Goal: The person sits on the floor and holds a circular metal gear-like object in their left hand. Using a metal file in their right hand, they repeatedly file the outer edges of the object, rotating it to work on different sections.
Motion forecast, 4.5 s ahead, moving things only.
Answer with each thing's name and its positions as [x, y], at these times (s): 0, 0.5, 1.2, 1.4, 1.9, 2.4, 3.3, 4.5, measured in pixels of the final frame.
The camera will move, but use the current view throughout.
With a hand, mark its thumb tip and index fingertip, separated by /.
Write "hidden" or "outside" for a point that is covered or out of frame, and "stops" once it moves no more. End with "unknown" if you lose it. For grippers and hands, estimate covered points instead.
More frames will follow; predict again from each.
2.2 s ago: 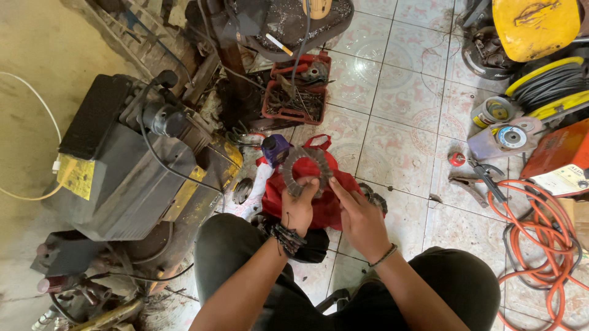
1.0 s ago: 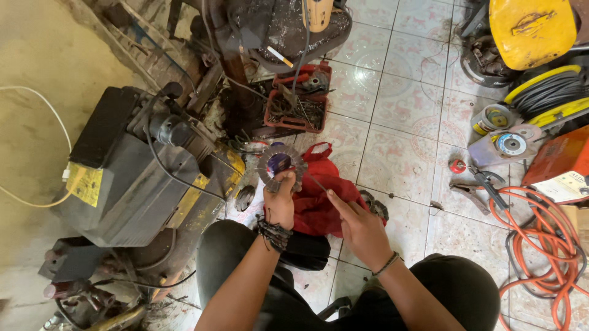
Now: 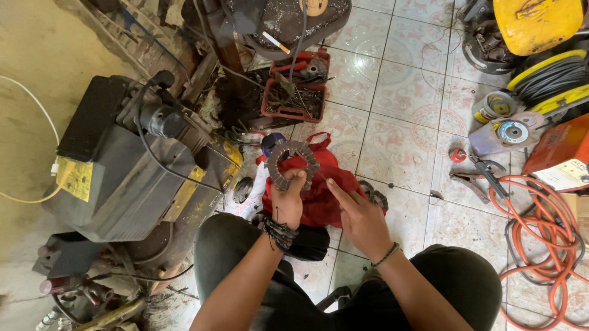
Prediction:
slotted metal ring disc: [292, 165] [304, 170] [287, 157] [293, 159] [292, 160] [293, 158] [299, 166] [300, 166]
thin flat metal file blade: [323, 176] [324, 172] [339, 163] [343, 166] [327, 173] stops
left hand: [303, 168]/[304, 175] [314, 177]/[316, 181] [294, 166]/[293, 166] [303, 168]/[301, 168] [304, 166]/[304, 166] [303, 166]/[304, 167] [309, 172]/[309, 173] [311, 173]/[311, 176]
right hand: [347, 206]/[327, 181] [347, 203]/[327, 178] [367, 202]/[351, 177] [366, 200]/[354, 177] [354, 206]/[336, 181] [356, 206]/[337, 183] [352, 206]/[332, 180] [351, 205]/[332, 181]

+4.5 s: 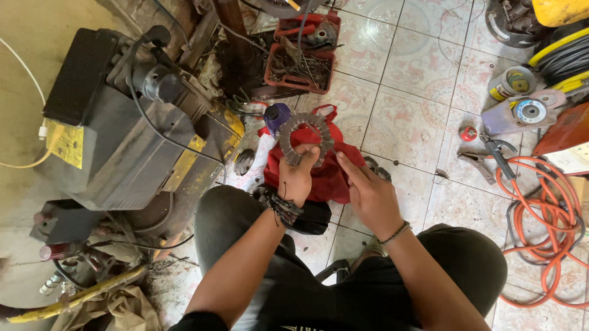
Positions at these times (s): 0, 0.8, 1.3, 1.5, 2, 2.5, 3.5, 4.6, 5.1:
slotted metal ring disc: [306, 139] [310, 144] [297, 139] [302, 141] [288, 129] [304, 136] [300, 138] [291, 133] [297, 128]
thin flat metal file blade: [332, 148] [332, 148] [329, 151] [329, 150] [344, 139] [336, 145] [331, 151] [325, 150] [358, 136]
left hand: [317, 147]/[316, 150] [322, 151]/[325, 156] [306, 146]/[308, 150] [315, 150]/[315, 151] [297, 137]/[299, 141] [316, 145]/[316, 146] [313, 144]/[311, 148] [307, 140]/[303, 143] [312, 137]/[313, 141]
right hand: [358, 181]/[339, 156] [356, 181]/[335, 155] [355, 183]/[336, 158] [356, 182]/[336, 156] [376, 182]/[360, 156] [361, 179]/[345, 152] [355, 183]/[337, 158] [354, 182]/[333, 157] [379, 178]/[373, 154]

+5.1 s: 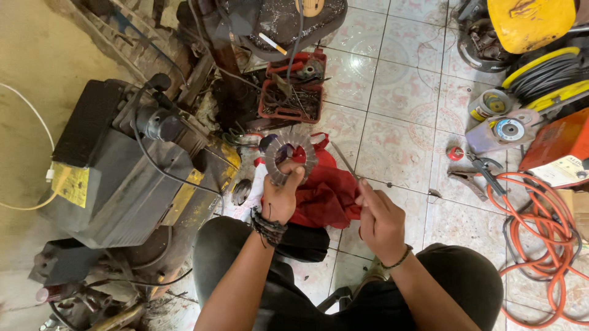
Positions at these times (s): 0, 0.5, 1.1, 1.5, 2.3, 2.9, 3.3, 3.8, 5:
slotted metal ring disc: [290, 157] [299, 165] [293, 162] [295, 165] [307, 174] [275, 156] [303, 166] [324, 178] [314, 171]
thin flat metal file blade: [346, 163] [329, 175] [325, 177] [325, 178] [325, 174] [335, 171] [334, 173] [370, 151] [365, 152]
left hand: [304, 165]/[305, 169] [309, 173]/[309, 174] [304, 168]/[306, 170] [307, 171]/[310, 174] [319, 179]/[321, 183] [285, 164]/[285, 168] [314, 174]/[316, 177] [332, 187]/[334, 187] [316, 187]/[320, 196]
right hand: [369, 201]/[361, 179] [352, 206]/[336, 180] [353, 208]/[334, 183] [353, 208]/[333, 183] [349, 205]/[328, 180] [371, 210]/[353, 184] [362, 202]/[350, 180] [369, 190]/[376, 162] [367, 195]/[375, 164]

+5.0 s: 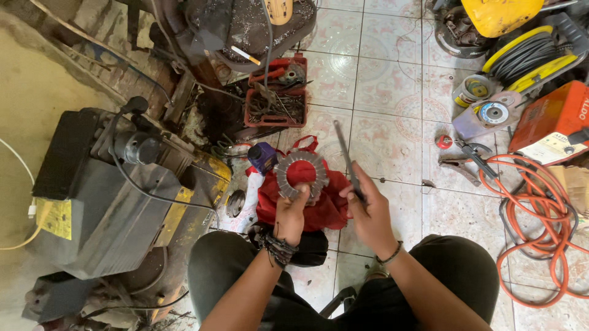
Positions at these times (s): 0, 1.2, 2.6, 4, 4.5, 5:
slotted metal ring disc: [301, 176] [274, 168] [280, 174] [320, 176] [315, 174] [294, 187]
thin flat metal file blade: [345, 153] [307, 181] [306, 181] [349, 152] [344, 153] [327, 186]
left hand: [304, 192]/[310, 200] [278, 191]/[286, 195] [290, 184]/[293, 201] [321, 197]/[324, 196] [330, 191]/[329, 188] [309, 201]/[310, 199]
right hand: [352, 196]/[356, 164] [337, 209]/[317, 186] [334, 209]/[311, 185] [350, 192]/[358, 165] [348, 195]/[355, 165] [343, 222]/[339, 198]

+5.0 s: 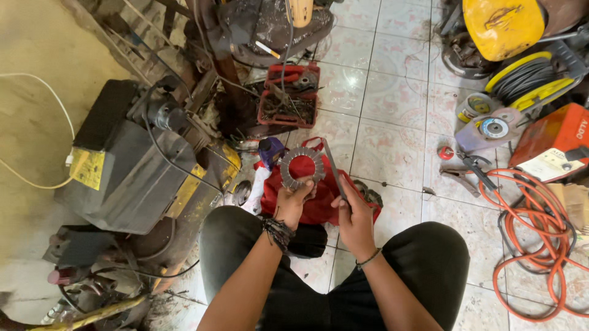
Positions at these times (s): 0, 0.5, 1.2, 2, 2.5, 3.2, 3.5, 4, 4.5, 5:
slotted metal ring disc: [302, 168] [297, 169] [287, 163] [290, 167] [295, 168] [296, 167] [297, 170] [287, 163] [268, 159] [288, 162]
thin flat metal file blade: [332, 165] [318, 174] [313, 176] [314, 176] [315, 173] [315, 173] [314, 173] [311, 175] [320, 169] [321, 169]
left hand: [315, 181]/[316, 181] [308, 180]/[315, 184] [298, 174]/[299, 170] [301, 177]/[302, 174] [308, 176]/[310, 174] [309, 176]/[310, 175] [310, 180]/[313, 178] [297, 170]/[302, 175] [280, 171]/[283, 170] [298, 175]/[299, 171]
right hand: [345, 200]/[343, 177] [332, 206]/[324, 181] [333, 206]/[319, 182] [331, 205]/[317, 179] [331, 203]/[316, 177] [332, 204]/[318, 179] [330, 202]/[315, 178] [331, 204]/[315, 179] [344, 205]/[331, 182] [338, 197]/[327, 175]

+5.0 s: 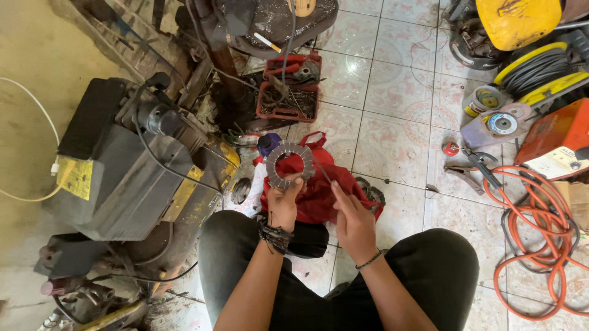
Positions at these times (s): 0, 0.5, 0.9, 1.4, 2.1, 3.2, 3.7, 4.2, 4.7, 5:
slotted metal ring disc: [290, 166] [288, 167] [285, 166] [294, 172] [297, 175] [298, 176] [300, 177] [283, 168] [289, 166] [291, 169]
thin flat metal file blade: [326, 175] [316, 181] [315, 184] [318, 180] [318, 181] [315, 180] [317, 179] [314, 186] [333, 174] [322, 180]
left hand: [301, 180]/[302, 175] [299, 178]/[300, 174] [296, 177]/[297, 173] [307, 183]/[309, 181] [310, 181]/[313, 191] [310, 184]/[315, 188] [314, 186]/[316, 194] [295, 179]/[297, 178] [300, 183]/[301, 181] [302, 182]/[306, 180]
right hand: [343, 205]/[332, 182] [337, 212]/[323, 189] [337, 213]/[322, 190] [337, 209]/[322, 186] [337, 212]/[322, 188] [332, 210]/[317, 186] [333, 209]/[318, 185] [334, 216]/[318, 191] [352, 209]/[345, 188] [341, 209]/[328, 187]

